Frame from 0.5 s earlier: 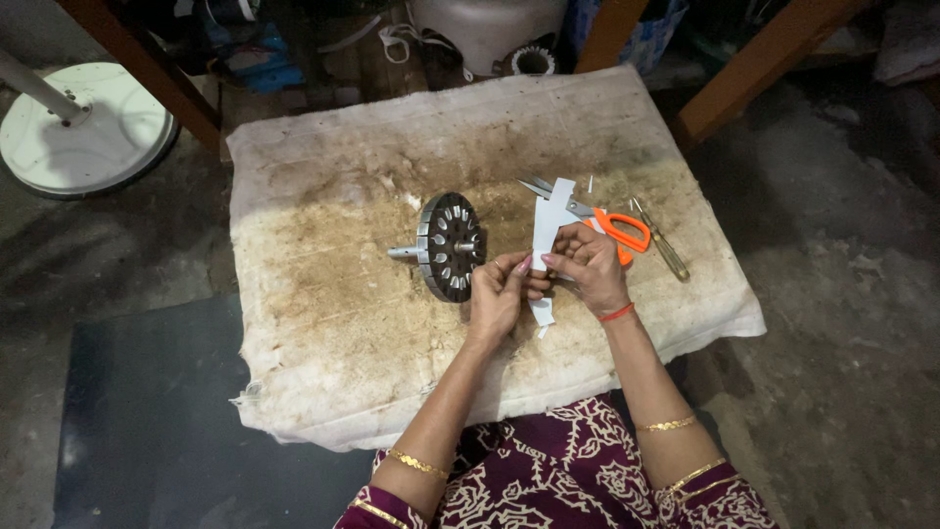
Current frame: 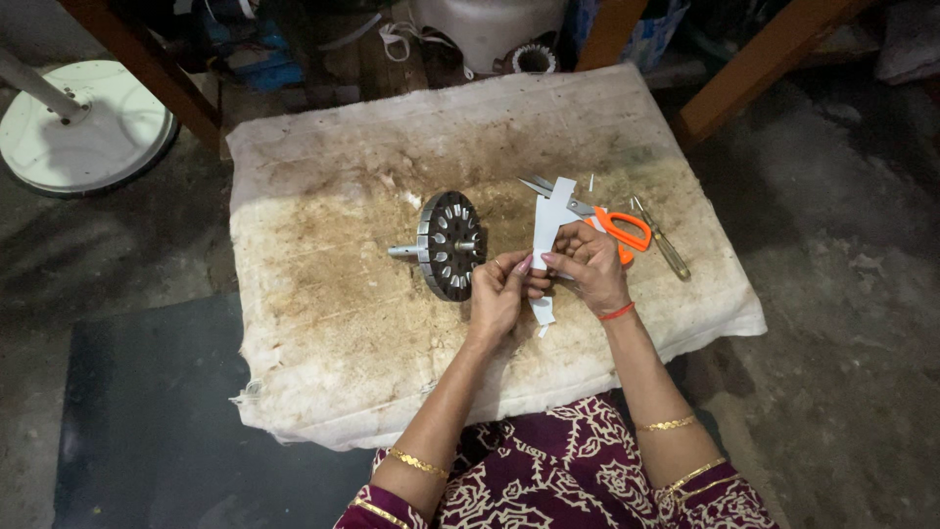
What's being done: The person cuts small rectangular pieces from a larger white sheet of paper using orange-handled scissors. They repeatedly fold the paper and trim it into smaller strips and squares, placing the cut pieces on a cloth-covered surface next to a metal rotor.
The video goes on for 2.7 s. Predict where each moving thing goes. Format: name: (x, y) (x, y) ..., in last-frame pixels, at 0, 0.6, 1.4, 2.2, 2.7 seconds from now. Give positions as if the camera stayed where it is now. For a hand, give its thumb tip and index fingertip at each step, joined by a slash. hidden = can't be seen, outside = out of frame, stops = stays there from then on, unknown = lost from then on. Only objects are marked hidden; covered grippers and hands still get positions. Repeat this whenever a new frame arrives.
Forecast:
white paper strip: (551, 225) (551, 224) (549, 233) (577, 245) (544, 238)
right hand: (548, 256)/(551, 240) (548, 258)/(551, 239) (550, 263)/(552, 239) (555, 257)/(558, 233) (601, 234)/(598, 221)

